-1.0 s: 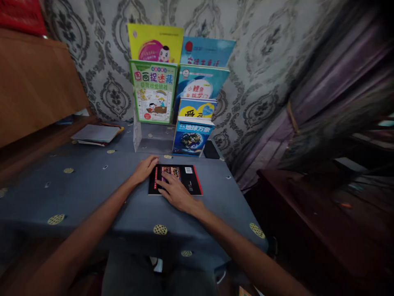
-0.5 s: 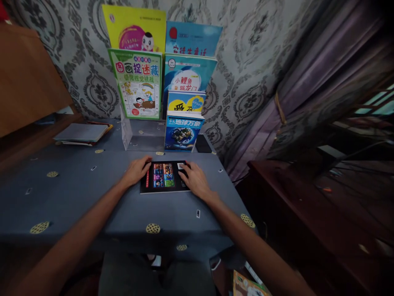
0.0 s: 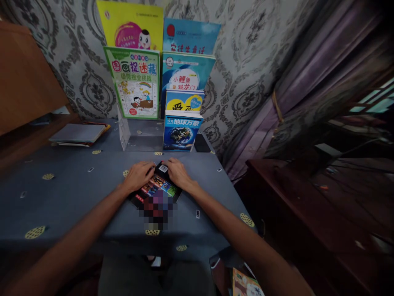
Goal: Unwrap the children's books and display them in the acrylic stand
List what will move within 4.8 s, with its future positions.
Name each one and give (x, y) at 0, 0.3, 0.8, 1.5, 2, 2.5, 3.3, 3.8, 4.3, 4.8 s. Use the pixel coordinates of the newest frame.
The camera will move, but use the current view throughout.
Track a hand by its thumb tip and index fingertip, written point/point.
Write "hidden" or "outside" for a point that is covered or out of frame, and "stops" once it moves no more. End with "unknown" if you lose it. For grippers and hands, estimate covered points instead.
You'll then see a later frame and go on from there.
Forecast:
red and black children's book: (156, 190) (154, 194) (153, 195) (148, 180) (146, 179) (142, 178) (143, 178) (146, 179) (158, 176) (159, 174)
left hand: (154, 168)/(155, 169) (151, 169)/(155, 166) (153, 169)/(154, 168) (153, 158)/(154, 157) (171, 169)/(164, 161) (169, 169)/(165, 166) (170, 167)/(164, 166) (162, 162)/(161, 163) (166, 169)/(163, 165) (172, 196)/(173, 184)
right hand: (169, 167)/(160, 165) (154, 166)/(144, 159) (165, 195)/(162, 180) (143, 212)/(144, 189) (180, 163)/(174, 153) (179, 165)/(172, 156) (177, 166)/(172, 155) (172, 162)/(167, 163) (170, 157)/(165, 155) (175, 172)/(168, 166)

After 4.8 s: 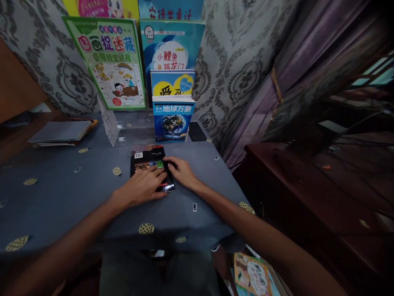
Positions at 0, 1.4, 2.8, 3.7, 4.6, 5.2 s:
red and black children's book: (151, 169) (151, 172) (145, 174) (137, 156) (122, 126) (92, 51)
left hand: (167, 191)/(167, 177) (138, 161)/(137, 153) (125, 170)/(126, 168) (112, 161)/(125, 149) (92, 114)/(111, 120) (38, 21)/(69, 39)
right hand: (169, 165)/(161, 160) (159, 170)/(155, 162) (167, 169)/(164, 154) (155, 150)/(149, 149) (136, 115)/(135, 120) (111, 46)/(113, 53)

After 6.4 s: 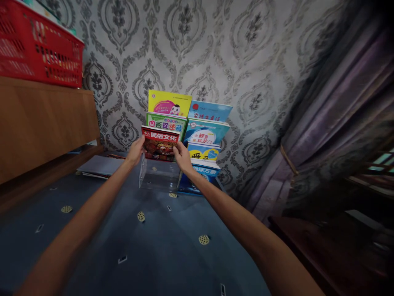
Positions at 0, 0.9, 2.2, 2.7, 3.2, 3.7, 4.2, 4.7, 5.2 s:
red and black children's book: (160, 145) (159, 155) (158, 158) stops
plain grey notebook: (102, 165) (102, 165) (102, 165) (102, 166) (103, 168) (106, 200) (132, 222) (169, 234) (178, 240)
left hand: (145, 134)/(150, 137) (145, 146)/(145, 146) (144, 157)/(146, 153) (119, 175)/(112, 167) (111, 179)/(111, 176) (117, 214)/(115, 212) (121, 222)/(116, 209) (154, 227)/(152, 215) (160, 235)/(160, 226)
right hand: (172, 146)/(170, 145) (170, 156)/(174, 145) (167, 171)/(166, 159) (164, 211)/(159, 201) (164, 217)/(155, 214) (164, 217)/(155, 215) (175, 210)/(168, 207) (170, 217)/(160, 213) (155, 223)/(148, 217)

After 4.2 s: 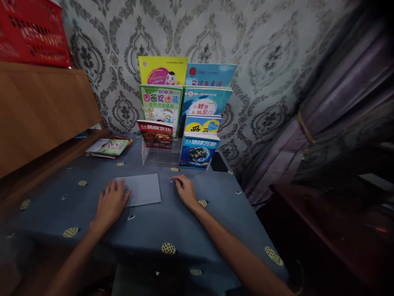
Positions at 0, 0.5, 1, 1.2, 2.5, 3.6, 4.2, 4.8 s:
plain grey notebook: (137, 190) (168, 198) (176, 202) (176, 203) (173, 201) (174, 200) (184, 200) (174, 201)
left hand: (128, 191)/(124, 182) (158, 195)/(156, 185) (162, 200)/(163, 194) (163, 201)/(163, 196) (160, 219)/(163, 211) (160, 216)/(175, 211) (171, 201)/(170, 207) (156, 192)/(157, 191)
right hand: (176, 180)/(169, 178) (171, 186)/(161, 183) (157, 191)/(152, 187) (157, 187)/(153, 182) (176, 194)/(168, 188) (200, 237)/(190, 227) (207, 214)/(208, 194) (193, 190)/(189, 184)

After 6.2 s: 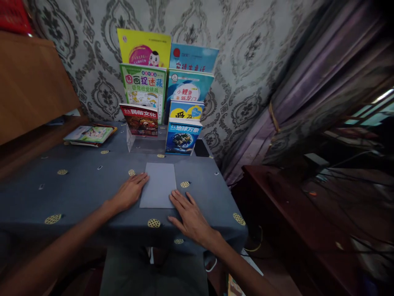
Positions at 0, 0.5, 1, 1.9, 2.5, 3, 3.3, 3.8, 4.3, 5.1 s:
plain grey notebook: (159, 184) (159, 208) (161, 169) (154, 154) (143, 135) (143, 112) (145, 108) (145, 106) (145, 110) (145, 118)
left hand: (139, 186)/(150, 178) (130, 229)/(151, 209) (142, 162)/(144, 168) (143, 154)/(142, 159) (130, 136)/(130, 141) (130, 115)/(130, 119) (129, 111)/(132, 115) (128, 109)/(132, 112) (130, 113)/(132, 114) (131, 116)/(130, 113)
right hand: (169, 218)/(166, 196) (179, 233)/(168, 225) (174, 168)/(171, 171) (166, 161)/(163, 159) (155, 138)/(155, 133) (156, 119)/(155, 114) (159, 115)/(158, 111) (158, 114)/(157, 109) (158, 116)/(157, 108) (153, 124)/(156, 121)

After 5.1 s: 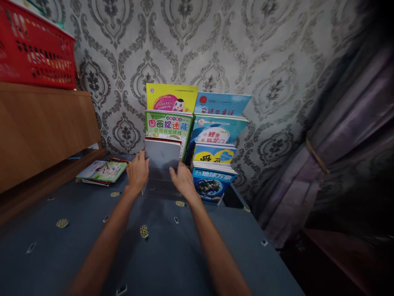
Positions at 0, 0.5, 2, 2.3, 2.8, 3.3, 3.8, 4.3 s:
left hand: (148, 158)/(146, 154) (149, 159)/(145, 149) (148, 159)/(144, 148) (149, 159)/(144, 148) (148, 159)/(144, 150) (136, 156)/(136, 148) (123, 170)/(120, 167) (114, 180)/(114, 174)
right hand: (170, 167)/(174, 162) (173, 169)/(180, 161) (172, 169)/(179, 158) (173, 169)/(178, 158) (172, 169)/(180, 158) (170, 169)/(168, 160) (167, 173)/(164, 164) (150, 190)/(146, 181)

